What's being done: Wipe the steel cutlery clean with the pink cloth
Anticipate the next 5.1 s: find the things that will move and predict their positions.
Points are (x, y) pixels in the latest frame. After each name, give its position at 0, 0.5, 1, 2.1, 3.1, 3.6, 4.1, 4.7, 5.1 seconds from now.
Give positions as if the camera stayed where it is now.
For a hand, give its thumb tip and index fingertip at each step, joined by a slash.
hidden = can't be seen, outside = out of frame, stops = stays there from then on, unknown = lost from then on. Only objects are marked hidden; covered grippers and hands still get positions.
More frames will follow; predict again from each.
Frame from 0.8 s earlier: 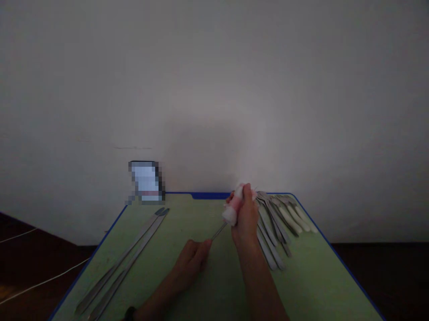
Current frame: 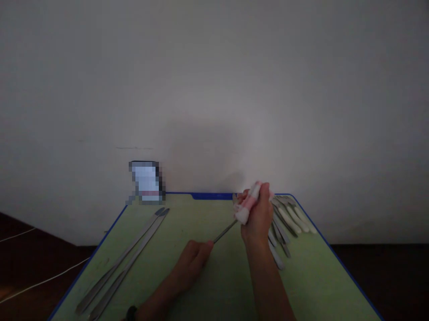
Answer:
steel table knife: (229, 227) (221, 215) (220, 225) (221, 214) (224, 226) (220, 230) (219, 235) (217, 232) (209, 225)
pink and white cloth: (250, 202) (220, 208) (230, 204) (220, 206) (232, 214) (225, 223) (218, 232) (214, 229) (207, 232)
left hand: (210, 237)/(201, 262) (208, 230)/(199, 257) (210, 232)/(197, 259) (208, 229)/(196, 250) (206, 231)/(201, 256) (213, 243)/(209, 258) (213, 258)/(209, 261) (209, 246)/(207, 261) (205, 244)/(200, 247)
right hand: (264, 181)/(248, 190) (232, 186)/(222, 198) (242, 187)/(227, 200) (233, 187)/(220, 199) (249, 196)/(233, 204) unknown

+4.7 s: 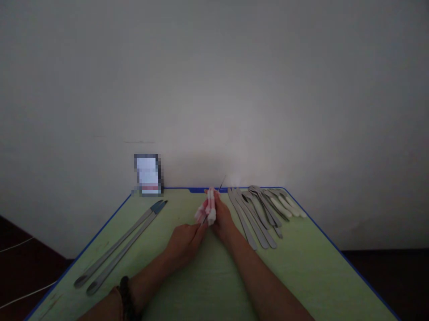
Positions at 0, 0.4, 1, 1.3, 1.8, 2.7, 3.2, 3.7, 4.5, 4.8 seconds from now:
steel table knife: (210, 210) (204, 208) (204, 201) (208, 208) (221, 212) (220, 213) (218, 207) (213, 208) (216, 209) (219, 198)
pink and white cloth: (207, 207) (201, 208) (199, 204) (206, 203) (245, 179) (237, 188) hidden hidden (219, 184) (211, 191)
left hand: (204, 223)/(202, 241) (200, 223)/(196, 230) (199, 224)/(195, 231) (203, 227)/(197, 236) (209, 233)/(203, 237) (210, 235)/(204, 238) (212, 234)/(206, 235) (209, 232)/(204, 237) (208, 230)/(203, 234) (208, 230)/(203, 232)
right hand: (214, 190)/(206, 193) (209, 191)/(201, 197) (206, 195)/(199, 198) (211, 190)/(205, 198) (250, 162)/(241, 174) (247, 176)/(230, 189) unknown

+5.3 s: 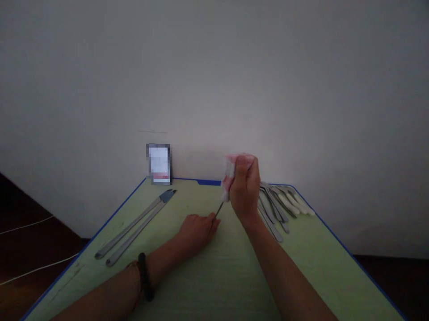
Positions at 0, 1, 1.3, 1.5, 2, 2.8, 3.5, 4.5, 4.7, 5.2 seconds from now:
steel table knife: (225, 199) (222, 186) (226, 202) (228, 203) (226, 198) (235, 192) (229, 184) (216, 209) stops
pink and white cloth: (233, 173) (215, 190) (231, 175) (239, 170) (230, 178) (233, 182) (225, 193) (240, 226) (238, 223) (247, 222)
left hand: (217, 220)/(212, 221) (215, 218)/(211, 220) (217, 220)/(212, 220) (218, 222)/(214, 219) (217, 221)/(215, 219) (217, 224)/(221, 217) (211, 217)/(214, 218) unknown
right hand: (240, 158)/(229, 164) (223, 171)/(216, 178) (245, 154)/(233, 161) (254, 148)/(241, 157) (238, 161)/(229, 167) (241, 167)/(231, 174) (222, 180)/(223, 191) (224, 223)/(229, 223) (219, 222)/(225, 222) (230, 223)/(233, 221)

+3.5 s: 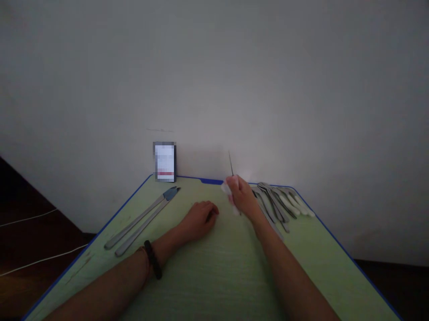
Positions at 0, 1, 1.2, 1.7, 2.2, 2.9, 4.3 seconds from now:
steel table knife: (234, 183) (220, 207) (220, 206) (218, 205) (217, 213) (214, 201) (212, 197)
pink and white cloth: (229, 191) (243, 223) (241, 220) (250, 220) (232, 226) (251, 212) (256, 209)
right hand: (227, 178)/(227, 190) (228, 220)/(233, 220) (223, 219)/(228, 219) (234, 220)/(237, 218) (218, 223)/(223, 220) (237, 216)/(239, 213) (236, 206)/(241, 208)

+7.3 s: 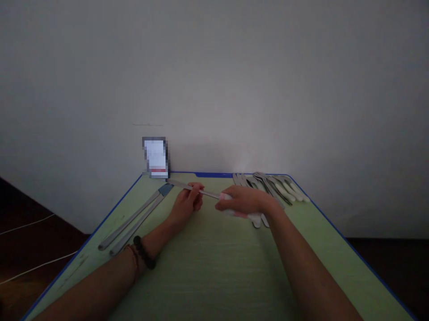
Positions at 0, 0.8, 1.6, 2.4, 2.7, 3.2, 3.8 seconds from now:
steel table knife: (202, 192) (204, 193) (200, 192) (187, 200) (198, 207) (206, 219) (215, 210)
pink and white cloth: (238, 209) (236, 213) (230, 210) (230, 186) (228, 178) (216, 183) (237, 173)
left hand: (202, 184)/(203, 189) (208, 188)/(203, 195) (195, 179)/(197, 191) (190, 183)/(187, 194) (203, 195)/(200, 211) (216, 205)/(208, 229) (220, 206)/(213, 229)
right hand: (217, 207)/(228, 211) (214, 208)/(226, 210) (208, 205)/(218, 208) (212, 195)/(221, 193) (228, 158)/(222, 165) (226, 165)/(209, 172) (235, 156)/(231, 156)

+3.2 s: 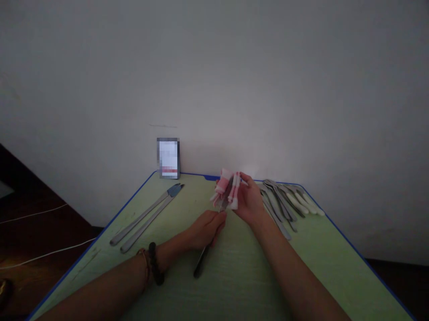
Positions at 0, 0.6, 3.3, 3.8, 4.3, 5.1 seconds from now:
steel table knife: (216, 225) (225, 217) (231, 212) (223, 201) (214, 207) (248, 201)
pink and white cloth: (227, 189) (249, 180) (244, 186) (223, 194) (254, 184) (253, 199)
left hand: (226, 211)/(217, 235) (231, 213)/(222, 236) (228, 219)/(222, 227) (220, 212)/(218, 220) (209, 219)/(204, 239) (251, 207)/(249, 222)
right hand: (238, 171)/(221, 177) (248, 163)/(244, 162) (255, 169)/(242, 185) (232, 178)/(223, 198) (259, 168)/(249, 187) (250, 221)/(244, 205)

